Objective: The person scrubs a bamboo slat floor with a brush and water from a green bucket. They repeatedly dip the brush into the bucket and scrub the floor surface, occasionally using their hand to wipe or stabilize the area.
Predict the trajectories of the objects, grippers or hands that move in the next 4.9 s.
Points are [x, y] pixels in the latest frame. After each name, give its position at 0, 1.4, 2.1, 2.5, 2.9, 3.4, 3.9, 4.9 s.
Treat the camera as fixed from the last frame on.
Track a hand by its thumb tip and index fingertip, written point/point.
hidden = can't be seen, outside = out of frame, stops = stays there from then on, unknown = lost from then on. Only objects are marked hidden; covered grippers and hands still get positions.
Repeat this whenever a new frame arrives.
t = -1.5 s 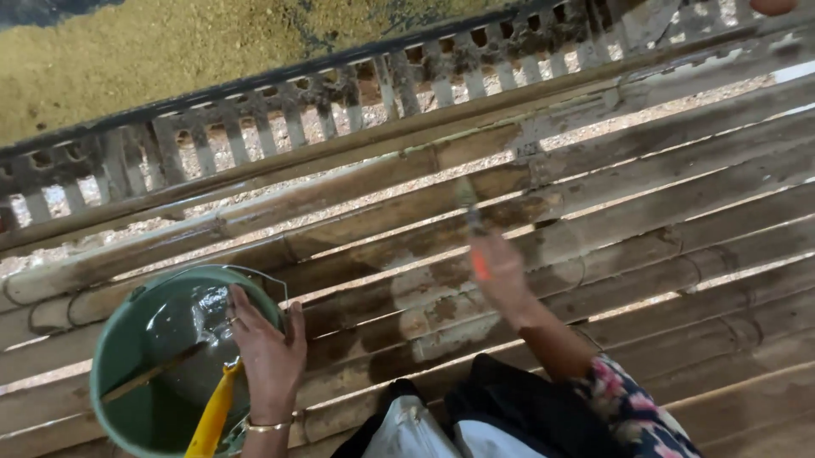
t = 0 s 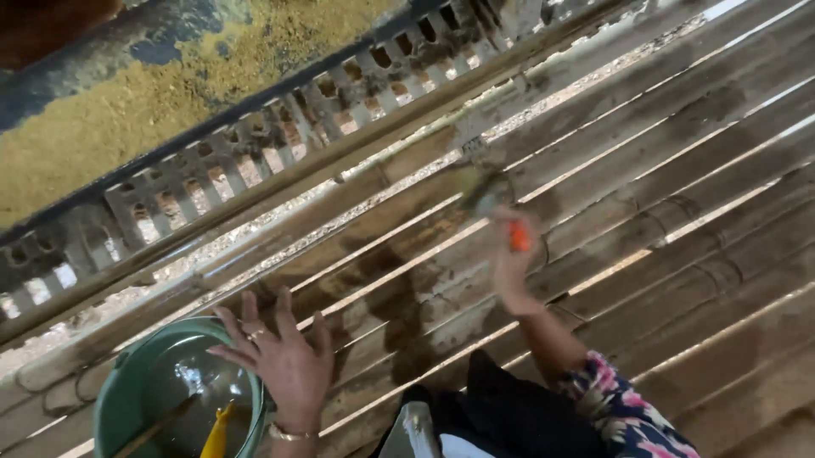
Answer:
paintbrush with orange handle: [499, 214] [471, 138] [428, 179] [454, 189] [451, 193] [427, 224] [401, 237] [174, 357]
left hand: [323, 316]/[285, 293] [320, 308]/[284, 290] [317, 310]/[282, 291] [316, 313]/[284, 295] [313, 316]/[285, 297] [307, 321]/[285, 302] [259, 327]/[260, 308] [78, 359]/[135, 327]
right hand: [496, 218]/[492, 213] [464, 128]/[472, 122] [432, 187]/[427, 184] [449, 211]/[439, 193] [448, 216]/[442, 208] [428, 242]/[424, 247] [397, 254]/[401, 253] [174, 371]/[178, 346]

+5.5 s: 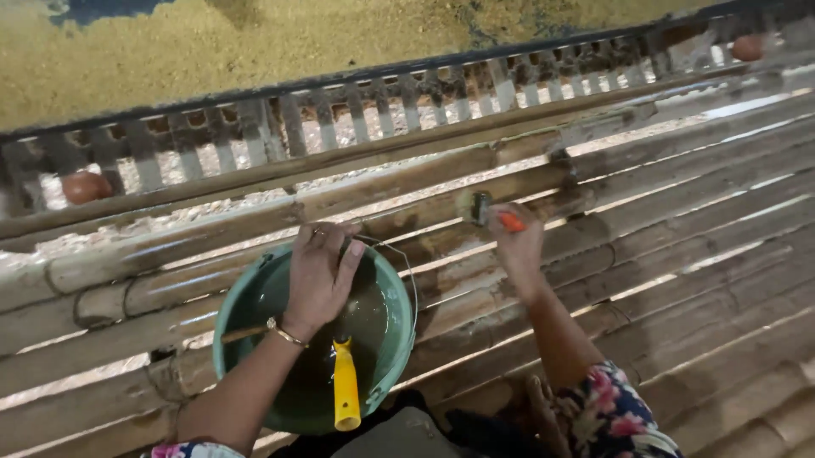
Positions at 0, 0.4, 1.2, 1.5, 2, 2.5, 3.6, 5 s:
paintbrush with orange handle: [492, 214] [471, 204] [398, 234] [390, 201] [410, 227] [426, 250] [458, 238] [459, 182]
left hand: [359, 244]/[360, 237] [392, 222]/[375, 230] [374, 195]/[381, 206] [367, 194]/[373, 206] [371, 193]/[366, 199] [400, 213]/[380, 232] [401, 219]/[382, 244] [433, 204]/[414, 234]
right hand: [489, 220]/[486, 214] [462, 199]/[469, 202] [396, 232]/[399, 234] [392, 220]/[403, 217] [415, 232]/[418, 226] [426, 258]/[428, 250] [475, 243]/[477, 240] [466, 190]/[466, 184]

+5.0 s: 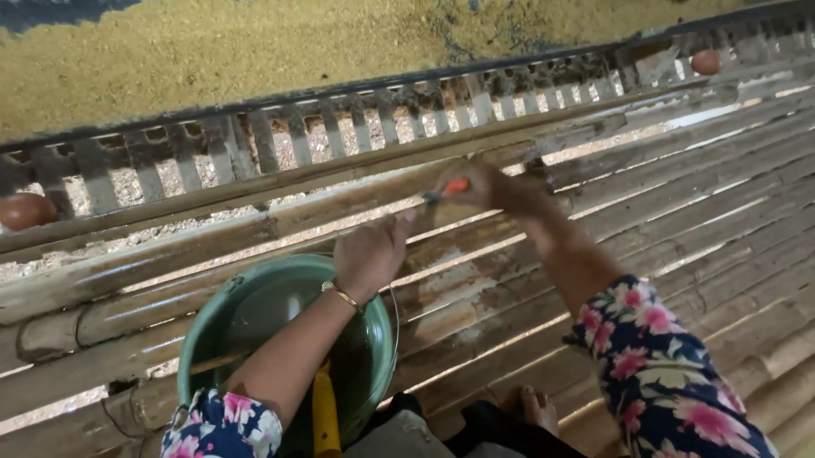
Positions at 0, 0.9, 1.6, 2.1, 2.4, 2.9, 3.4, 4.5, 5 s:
paintbrush with orange handle: [439, 193] [457, 301] [448, 334] [566, 192] [518, 229] [564, 196] [571, 198] [496, 188] [529, 179]
green plastic bucket: [287, 356] [287, 356] [359, 334] [365, 321] stops
left hand: [414, 221]/[395, 250] [337, 218]/[348, 212] [371, 251]/[362, 237] [496, 247]/[478, 224] [510, 245]/[497, 224] [525, 245]/[508, 223] [524, 248]/[515, 224] [511, 247]/[511, 224] [516, 243]/[509, 219]
right hand: [446, 202]/[446, 196] [458, 347]/[446, 314] [461, 359]/[446, 333] [556, 200]/[557, 195] [515, 234]/[512, 226] [554, 211]/[554, 207] [572, 209]/[568, 189] [502, 198]/[495, 195] [530, 189]/[522, 183]

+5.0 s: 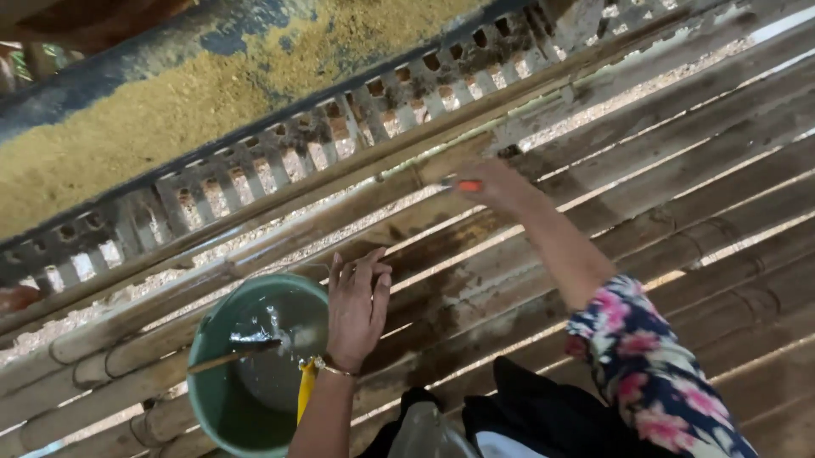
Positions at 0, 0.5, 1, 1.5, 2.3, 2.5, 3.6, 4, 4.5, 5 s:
paintbrush with orange handle: [455, 186] [456, 242] [516, 198] [500, 220] [514, 219] [523, 210] [485, 158] [453, 174] [474, 202] [441, 204]
right hand: [455, 197]/[449, 191] [445, 260]/[447, 242] [493, 213]/[498, 206] [487, 217]/[496, 209] [513, 203]/[509, 201] [525, 207]/[530, 213] [480, 138]/[485, 140] [463, 150]/[468, 153] [468, 209]/[466, 197] [444, 215]/[442, 208]

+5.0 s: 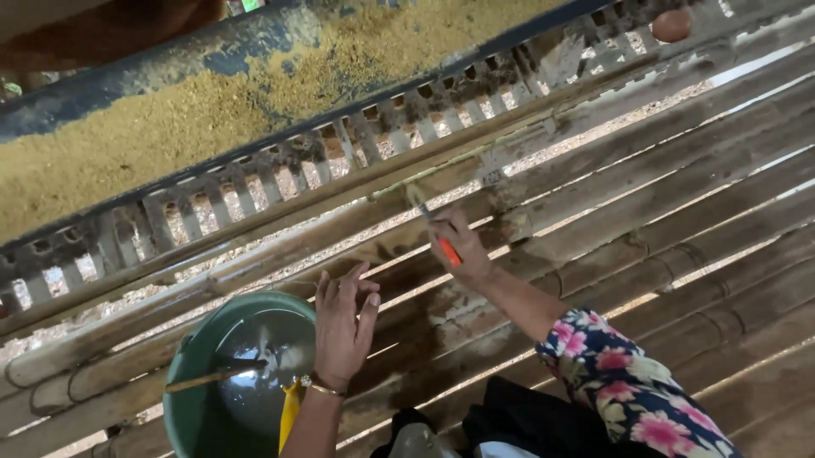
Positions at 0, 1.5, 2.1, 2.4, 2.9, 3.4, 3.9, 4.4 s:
paintbrush with orange handle: [432, 225] [486, 170] [471, 170] [424, 227] [460, 227] [477, 238] [437, 260] [294, 380]
left hand: [373, 293]/[369, 265] [374, 288]/[370, 261] [374, 291]/[370, 265] [374, 293]/[370, 268] [372, 294]/[370, 265] [358, 289]/[353, 263] [299, 287]/[296, 258] [138, 311]/[169, 286]
right hand: [435, 235]/[433, 229] [481, 167]/[488, 163] [459, 164]/[462, 161] [428, 232]/[427, 223] [446, 218]/[445, 215] [458, 251]/[461, 254] [441, 269]/[441, 252] [297, 394]/[288, 374]

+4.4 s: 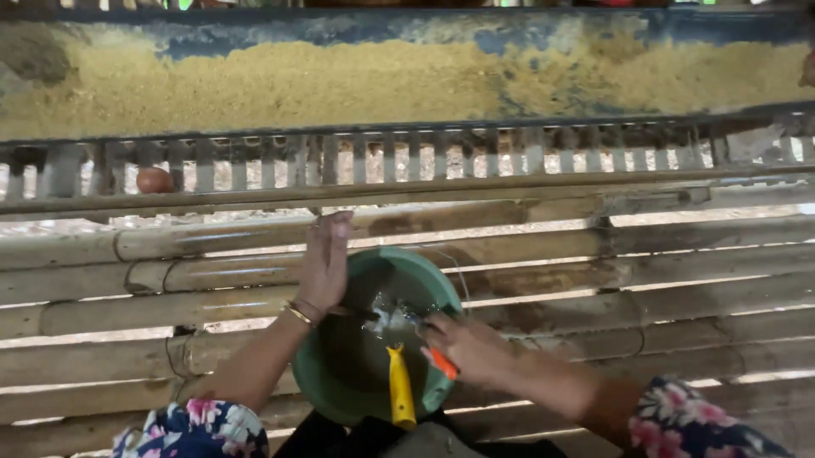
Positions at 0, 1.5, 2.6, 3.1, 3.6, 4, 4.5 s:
paintbrush with orange handle: [425, 341] [505, 237] [521, 247] [519, 224] [542, 226] [512, 230] [453, 235]
left hand: [338, 229]/[351, 216] [303, 211]/[331, 219] [417, 235]/[409, 230] [417, 234]/[405, 228] [400, 220]/[399, 220] [393, 216]/[397, 215] [361, 206]/[378, 210]
right hand: [428, 354]/[418, 334] [505, 238]/[504, 232] [522, 244]/[515, 255] [533, 213]/[536, 226] [549, 215]/[554, 220] [544, 222]/[535, 235] [462, 244]/[466, 238]

